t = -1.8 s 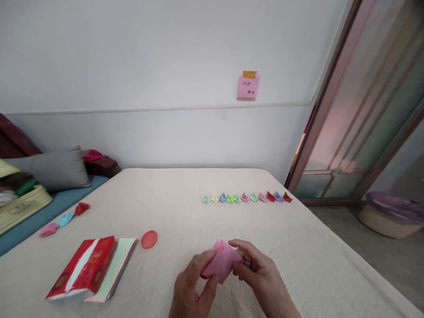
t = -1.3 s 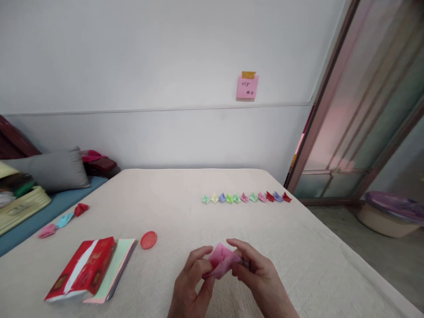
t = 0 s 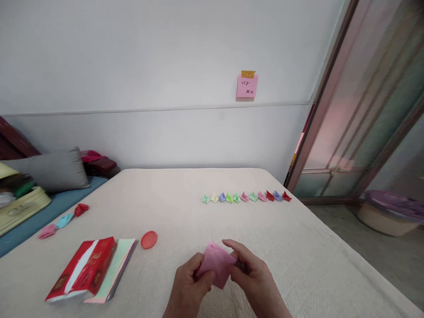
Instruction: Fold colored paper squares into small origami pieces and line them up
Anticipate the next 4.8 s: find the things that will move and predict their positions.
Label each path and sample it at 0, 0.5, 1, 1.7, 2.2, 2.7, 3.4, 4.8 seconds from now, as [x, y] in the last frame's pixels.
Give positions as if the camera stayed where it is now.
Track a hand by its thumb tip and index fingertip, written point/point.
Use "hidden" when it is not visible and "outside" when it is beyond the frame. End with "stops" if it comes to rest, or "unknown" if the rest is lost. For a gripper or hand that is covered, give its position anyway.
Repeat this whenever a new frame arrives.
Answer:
folded pink paper: [217, 264] [218, 272] [219, 274] [221, 276] [220, 271] [217, 267] [214, 265] [213, 262]
left hand: [215, 269]/[214, 275] [215, 274]/[217, 279] [213, 270]/[220, 261] [214, 270]/[219, 261] [206, 277]/[216, 279] [208, 263]/[209, 259] [204, 260]/[205, 259] [212, 270]/[216, 268]
right hand: [231, 267]/[222, 243] [227, 273]/[218, 262] [226, 263]/[224, 268] [225, 273]/[216, 265] [232, 283]/[216, 275] [221, 274]/[211, 280] [226, 259]/[222, 261] [228, 270]/[220, 271]

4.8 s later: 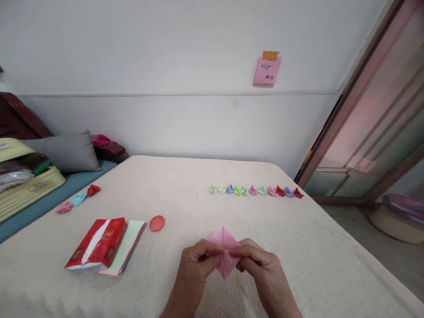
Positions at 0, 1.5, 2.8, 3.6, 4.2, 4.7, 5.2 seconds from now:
folded pink paper: [223, 250] [226, 249] [228, 257] [227, 262] [232, 253] [225, 244] [237, 288]
left hand: [222, 258]/[227, 256] [224, 257]/[228, 257] [218, 251]/[213, 232] [228, 259]/[220, 267] [233, 259]/[232, 272] [219, 249]/[216, 262] [224, 283]/[221, 284]
right hand: [238, 259]/[231, 259] [231, 250]/[232, 253] [226, 257]/[225, 263] [221, 261]/[222, 269] [231, 252]/[234, 262] [226, 251]/[231, 264] [235, 268]/[229, 238]

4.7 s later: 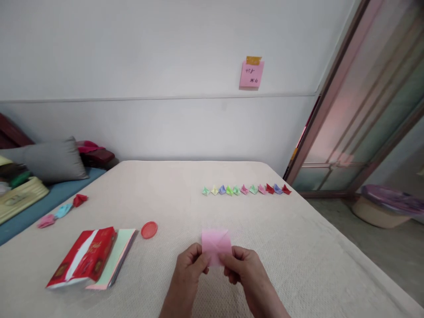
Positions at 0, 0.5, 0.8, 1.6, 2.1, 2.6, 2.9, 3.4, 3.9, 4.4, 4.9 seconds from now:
folded pink paper: [216, 246] [228, 288] [215, 282] [213, 260] [217, 260] [222, 268] [220, 266] [218, 261] [215, 263] [213, 265] [216, 268]
left hand: [211, 251]/[208, 264] [215, 285]/[212, 287] [211, 257]/[208, 262] [202, 241]/[222, 251] [211, 255]/[218, 250] [213, 267]/[224, 270] [216, 261]/[220, 265] [214, 262]/[215, 263] [212, 263]/[216, 269] [214, 265]/[219, 268] [216, 262]/[217, 278]
right hand: [218, 252]/[223, 265] [226, 268]/[220, 239] [226, 271]/[222, 269] [225, 257]/[224, 263] [225, 256]/[226, 264] [234, 262]/[230, 268] [231, 262]/[226, 265] [225, 257]/[228, 255] [220, 265]/[217, 263] [219, 262]/[214, 264] [217, 264]/[218, 281]

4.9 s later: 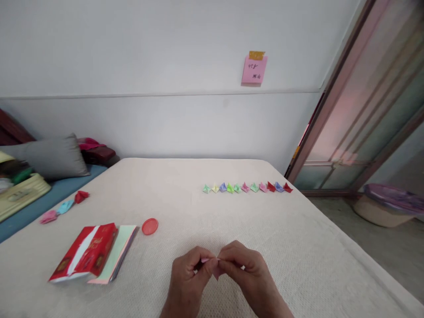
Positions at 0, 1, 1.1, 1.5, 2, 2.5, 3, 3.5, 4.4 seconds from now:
folded pink paper: [216, 265] [218, 259] [218, 259] [216, 257] [218, 259] [215, 263] [216, 255] [216, 250] [220, 254]
left hand: [216, 258]/[217, 274] [219, 258]/[214, 269] [221, 258]/[214, 269] [218, 256]/[213, 266] [218, 257]/[212, 270] [225, 264]/[216, 274] [222, 261]/[220, 271] [215, 255]/[218, 255] [223, 261]/[226, 271]
right hand: [217, 260]/[218, 277] [221, 261]/[222, 259] [222, 258]/[223, 262] [223, 256]/[223, 257] [222, 264]/[223, 248] [223, 259]/[228, 273] [223, 251]/[228, 267] [228, 255]/[230, 249] [228, 252]/[227, 261]

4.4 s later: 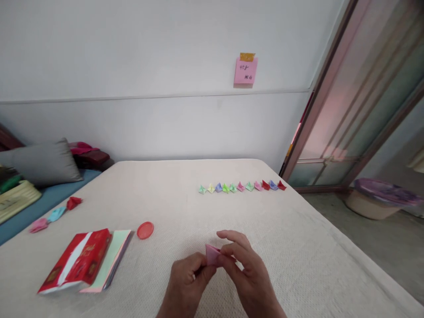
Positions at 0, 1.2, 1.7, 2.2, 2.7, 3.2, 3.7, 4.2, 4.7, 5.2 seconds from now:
folded pink paper: [214, 255] [215, 260] [213, 263] [211, 254] [208, 258] [208, 270] [213, 259] [211, 253] [210, 250] [212, 257]
left hand: [217, 262]/[220, 272] [208, 253]/[210, 256] [211, 256]/[205, 247] [219, 260]/[217, 259] [213, 255]/[210, 256] [208, 251]/[207, 261] [209, 247]/[211, 262] [222, 264]/[216, 259] [218, 259]/[213, 251] [212, 259]/[213, 252]

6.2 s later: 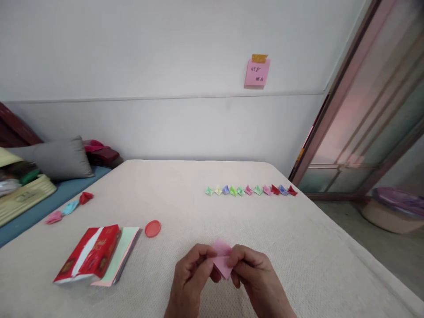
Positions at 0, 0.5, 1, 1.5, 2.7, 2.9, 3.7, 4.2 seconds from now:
left hand: [212, 256]/[220, 258] [217, 261]/[218, 257] [210, 251]/[214, 252] [215, 257]/[215, 252] [217, 258]/[216, 262] [215, 256]/[215, 262] [216, 256]/[214, 260] [217, 255]/[209, 241]
right hand: [231, 264]/[231, 269] [228, 262]/[230, 271] [226, 263]/[229, 271] [225, 262]/[224, 258] [232, 255]/[229, 253] [229, 245]/[228, 260] [222, 250]/[223, 271] [219, 257]/[224, 272]

